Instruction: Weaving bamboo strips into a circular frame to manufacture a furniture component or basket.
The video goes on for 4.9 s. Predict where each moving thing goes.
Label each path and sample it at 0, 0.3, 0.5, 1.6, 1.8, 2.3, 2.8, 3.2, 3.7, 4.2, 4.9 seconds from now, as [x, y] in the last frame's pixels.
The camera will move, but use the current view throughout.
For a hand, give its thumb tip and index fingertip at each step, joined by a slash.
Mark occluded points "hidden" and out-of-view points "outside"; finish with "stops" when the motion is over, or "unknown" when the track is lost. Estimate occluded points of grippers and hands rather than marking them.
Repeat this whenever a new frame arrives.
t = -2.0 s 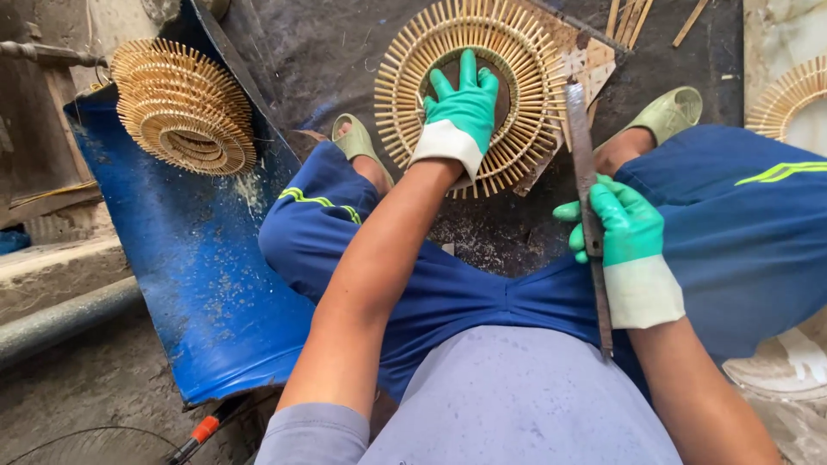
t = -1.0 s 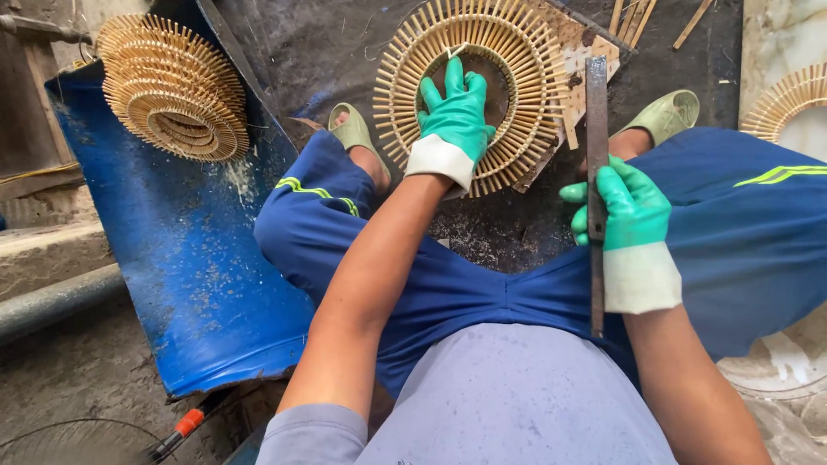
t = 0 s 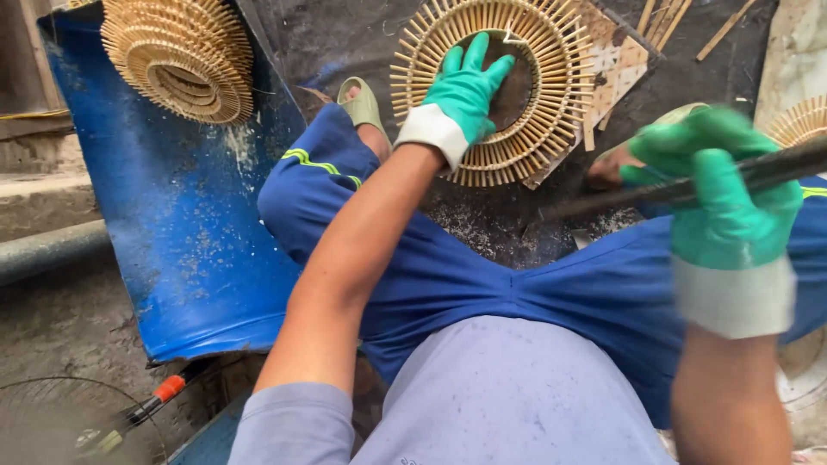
circular spoked bamboo frame fitted around a wooden disc: [492, 84] [493, 80] [492, 81] [494, 68] [491, 70] [502, 66] [499, 69] stops
long flat metal blade: [704, 185] [663, 213] [655, 219] [681, 175] [685, 186] [722, 184] [644, 209] [617, 214] [696, 67] [613, 55] [626, 62]
left hand: [480, 126]/[509, 56] [488, 126]/[490, 50] [483, 129]/[489, 52] [496, 113]/[496, 31] [486, 104]/[503, 38] [486, 87]/[519, 51] [488, 103]/[480, 84] [498, 106]/[480, 68] [457, 90]/[438, 71] [450, 90]/[446, 77] [440, 90]/[440, 58]
right hand: [705, 165]/[696, 131] [590, 169]/[582, 149] [581, 177]/[574, 157] [618, 144]/[615, 122] [611, 150]/[603, 131] [645, 143]/[624, 141] [652, 164]/[625, 146] [635, 179]/[613, 158] [649, 57]/[651, 54] [570, 63]/[588, 71] [608, 69]/[616, 73]

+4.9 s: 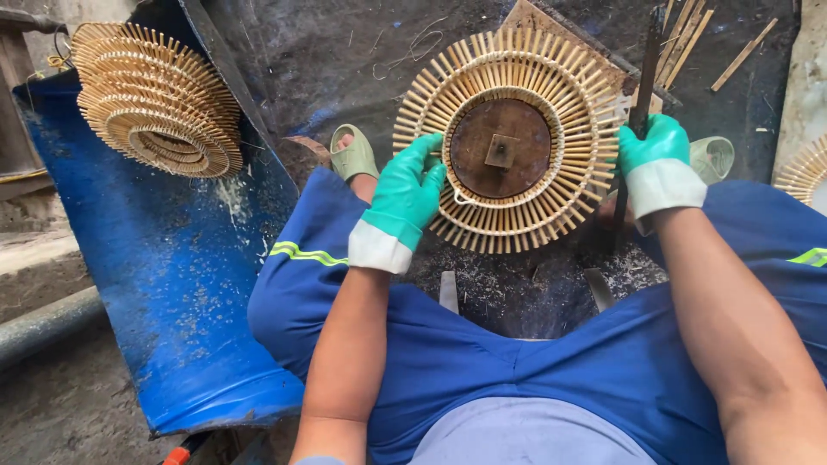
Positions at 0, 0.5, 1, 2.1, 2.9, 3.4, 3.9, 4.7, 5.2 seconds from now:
circular spoked bamboo frame fitted around a wooden disc: [504, 142] [501, 137] [492, 139] [493, 148] [500, 161] [497, 139] [504, 142] stops
long flat metal blade: [640, 119] [691, 105] [536, 99] [625, 172] [643, 157] [687, 130] [722, 129] [706, 136] [716, 135]
short flat bamboo stick: [602, 181] [602, 181] hidden hidden [572, 160] [606, 137] [632, 136] [619, 142] [625, 140]
left hand: [441, 167]/[439, 136] [441, 152]/[430, 117] [463, 162]/[433, 99] [501, 195]/[473, 122] [530, 158]/[537, 134] [514, 194]/[475, 117] [498, 185]/[496, 114] [528, 198]/[514, 121] [514, 209]/[519, 135]
right hand: [620, 127]/[629, 129] [669, 77]/[681, 82] [484, 101]/[523, 91] [598, 168]/[611, 178] [602, 164]/[600, 160] [652, 138]/[670, 130] [681, 139]/[692, 135] [667, 144]/[681, 139] [673, 143]/[685, 136]

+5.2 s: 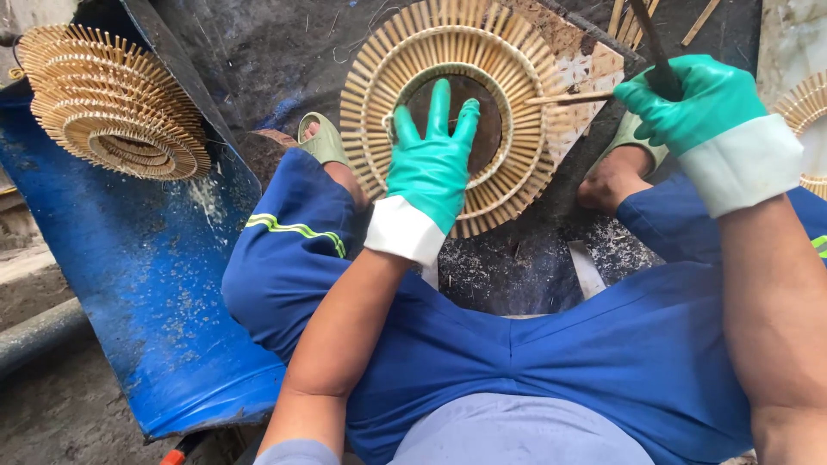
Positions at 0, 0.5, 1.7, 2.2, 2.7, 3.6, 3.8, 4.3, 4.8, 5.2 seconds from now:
circular spoked bamboo frame fitted around a wooden disc: [452, 116] [451, 118] [444, 131] [445, 126] stops
long flat metal blade: [667, 83] [641, 99] [664, 258] [630, 289] [645, 271] [634, 121] [677, 162] [641, 222] [678, 121] [631, 124]
short flat bamboo stick: [579, 98] [564, 119] [543, 221] [538, 246] [551, 235] [559, 126] [569, 151] [537, 204] [578, 130] [555, 134]
left hand: [473, 181]/[468, 102] [479, 176]/[450, 93] [479, 174]/[459, 88] [475, 172]/[461, 87] [473, 170]/[466, 87] [471, 172]/[451, 86] [469, 167]/[452, 83] [462, 162]/[454, 83] [474, 169]/[464, 85] [468, 170]/[463, 85]
right hand: [623, 95]/[638, 88] [605, 114]/[630, 104] [588, 228]/[580, 200] [558, 248]/[551, 225] [572, 233]/[562, 212] [597, 127]/[615, 125] [614, 161]/[618, 153] [570, 193]/[564, 180] [629, 123]/[633, 125] [595, 129]/[607, 136]

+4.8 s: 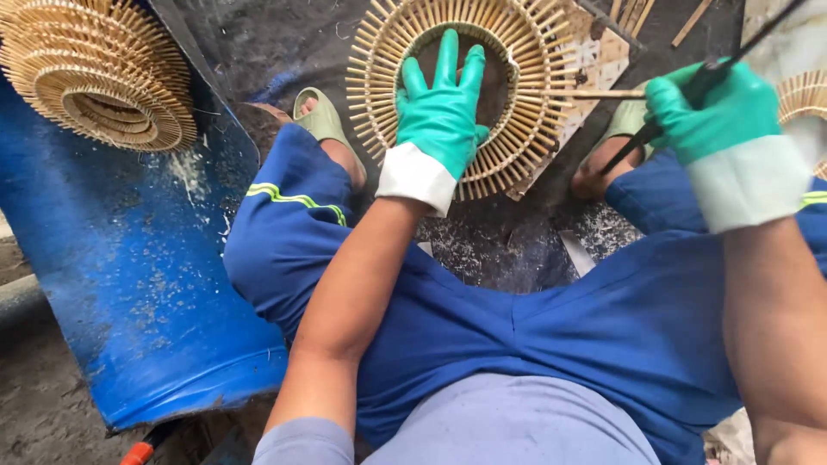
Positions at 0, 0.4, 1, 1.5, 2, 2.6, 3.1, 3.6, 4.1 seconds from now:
circular spoked bamboo frame fitted around a wooden disc: [461, 88] [461, 89] [461, 88] [471, 77] [468, 86] [472, 84] [479, 85] stops
long flat metal blade: [700, 84] [648, 92] [658, 158] [689, 134] [721, 93] [676, 139] [626, 221] [630, 220] [610, 243]
short flat bamboo stick: [601, 94] [573, 103] [586, 166] [605, 126] [627, 85] [615, 115] [597, 207] [615, 198] [591, 222]
left hand: [486, 141]/[483, 53] [480, 142]/[482, 52] [484, 138]/[487, 54] [473, 133]/[497, 57] [486, 136]/[483, 51] [484, 134]/[500, 62] [486, 137]/[502, 71] [483, 141]/[504, 68] [488, 140]/[506, 65]
right hand: [654, 86]/[654, 90] [615, 96]/[622, 106] [645, 125]/[611, 121] [676, 114]/[649, 107] [695, 74]/[695, 65] [678, 97]/[674, 81] [631, 173]/[598, 160] [642, 160]/[596, 158] [613, 188]/[576, 182]

